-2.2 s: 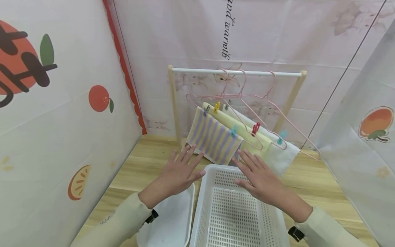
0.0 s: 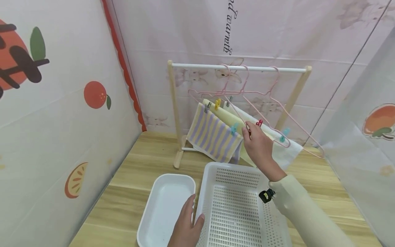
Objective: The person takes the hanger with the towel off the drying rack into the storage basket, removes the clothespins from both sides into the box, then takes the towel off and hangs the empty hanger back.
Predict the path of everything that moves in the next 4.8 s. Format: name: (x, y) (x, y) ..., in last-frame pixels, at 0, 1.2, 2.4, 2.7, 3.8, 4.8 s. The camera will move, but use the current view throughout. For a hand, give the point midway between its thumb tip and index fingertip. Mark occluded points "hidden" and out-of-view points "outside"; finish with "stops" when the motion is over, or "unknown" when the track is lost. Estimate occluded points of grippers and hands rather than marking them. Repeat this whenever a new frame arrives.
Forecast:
pink wire hanger: (223, 94) (223, 92) (230, 95) (236, 98) (258, 114) (259, 140)
purple and yellow striped towel: (214, 134) (215, 134) (218, 138) (221, 141) (238, 155) (247, 173)
gray clothespin: (207, 107) (206, 105) (208, 110) (211, 113) (222, 133) (222, 159)
turquoise clothespin: (234, 129) (234, 128) (242, 137) (247, 140) (270, 161) (277, 186)
right hand: (241, 125) (243, 125) (255, 136) (261, 139) (288, 159) (296, 181)

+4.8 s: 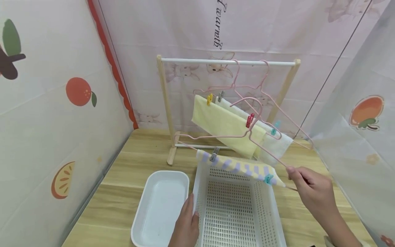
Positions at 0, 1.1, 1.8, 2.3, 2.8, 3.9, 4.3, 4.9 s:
pink wire hanger: (249, 134) (243, 155) (238, 164) (240, 158) (237, 162) (232, 159) (229, 158) (227, 158)
purple and yellow striped towel: (239, 167) (240, 177) (235, 212) (237, 210) (239, 214) (236, 216) (235, 216) (232, 218)
gray clothespin: (214, 154) (211, 172) (205, 190) (208, 185) (206, 188) (205, 187) (204, 186) (202, 191)
turquoise clothespin: (268, 179) (269, 198) (270, 205) (272, 201) (269, 202) (264, 198) (262, 197) (259, 197)
right hand: (286, 174) (288, 190) (289, 197) (290, 193) (286, 194) (277, 188) (274, 185) (270, 185)

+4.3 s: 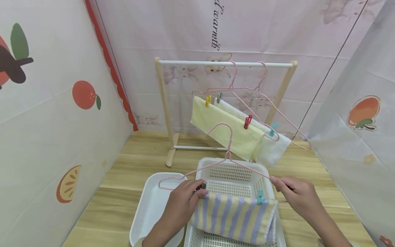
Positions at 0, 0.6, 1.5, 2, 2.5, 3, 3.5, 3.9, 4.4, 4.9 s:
gray clothespin: (202, 187) (201, 192) (193, 192) (176, 192) (158, 193) hidden hidden hidden hidden (160, 215)
left hand: (204, 188) (203, 189) (193, 185) (175, 185) (162, 193) (163, 204) (165, 210) (170, 203) (181, 192) (203, 188)

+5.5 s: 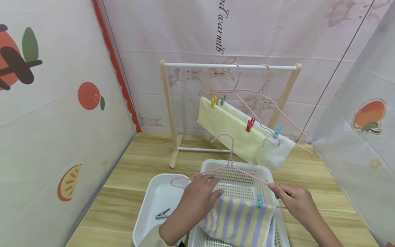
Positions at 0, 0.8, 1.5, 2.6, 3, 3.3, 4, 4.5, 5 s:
turquoise clothespin: (260, 201) (258, 199) (257, 196) (256, 205) (254, 206) (254, 204) (240, 195) (227, 188) (192, 187)
left hand: (219, 186) (247, 187) (261, 198) (257, 202) (257, 202) (256, 198) (241, 195) (225, 189) (190, 188)

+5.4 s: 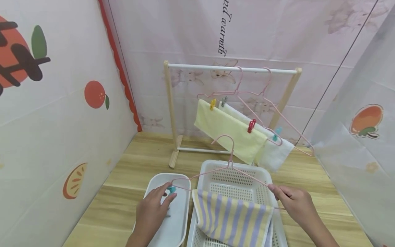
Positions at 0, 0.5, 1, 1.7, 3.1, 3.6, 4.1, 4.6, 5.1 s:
pink wire hanger: (230, 167) (231, 168) (230, 169) (229, 169) (227, 169) (227, 169) (227, 169) (233, 160) (236, 154)
purple and yellow striped towel: (233, 218) (233, 218) (232, 218) (232, 219) (234, 221) (235, 223) (236, 223) (239, 220) (241, 210)
turquoise clothespin: (172, 189) (160, 201) (162, 204) (166, 208) (159, 207) stops
left hand: (171, 190) (160, 198) (162, 204) (166, 204) (215, 177) (223, 192) (220, 202) (222, 198) (220, 207)

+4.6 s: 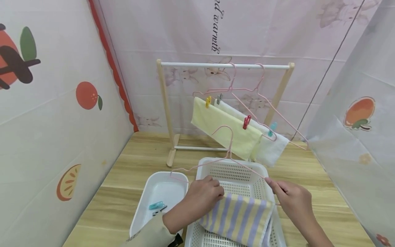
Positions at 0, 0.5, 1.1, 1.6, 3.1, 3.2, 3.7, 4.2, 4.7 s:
pink wire hanger: (229, 157) (232, 151) (236, 147) (239, 146) (235, 151) (235, 151) (239, 147) (241, 144) (249, 135)
purple and yellow striped towel: (236, 216) (238, 206) (237, 201) (237, 205) (236, 209) (236, 209) (237, 207) (237, 208) (234, 215)
left hand: (219, 195) (217, 204) (216, 221) (216, 229) (218, 181) (219, 182) (218, 187) (219, 195) (214, 203)
right hand: (268, 190) (270, 188) (275, 186) (274, 184) (272, 186) (272, 185) (274, 183) (275, 180) (281, 177)

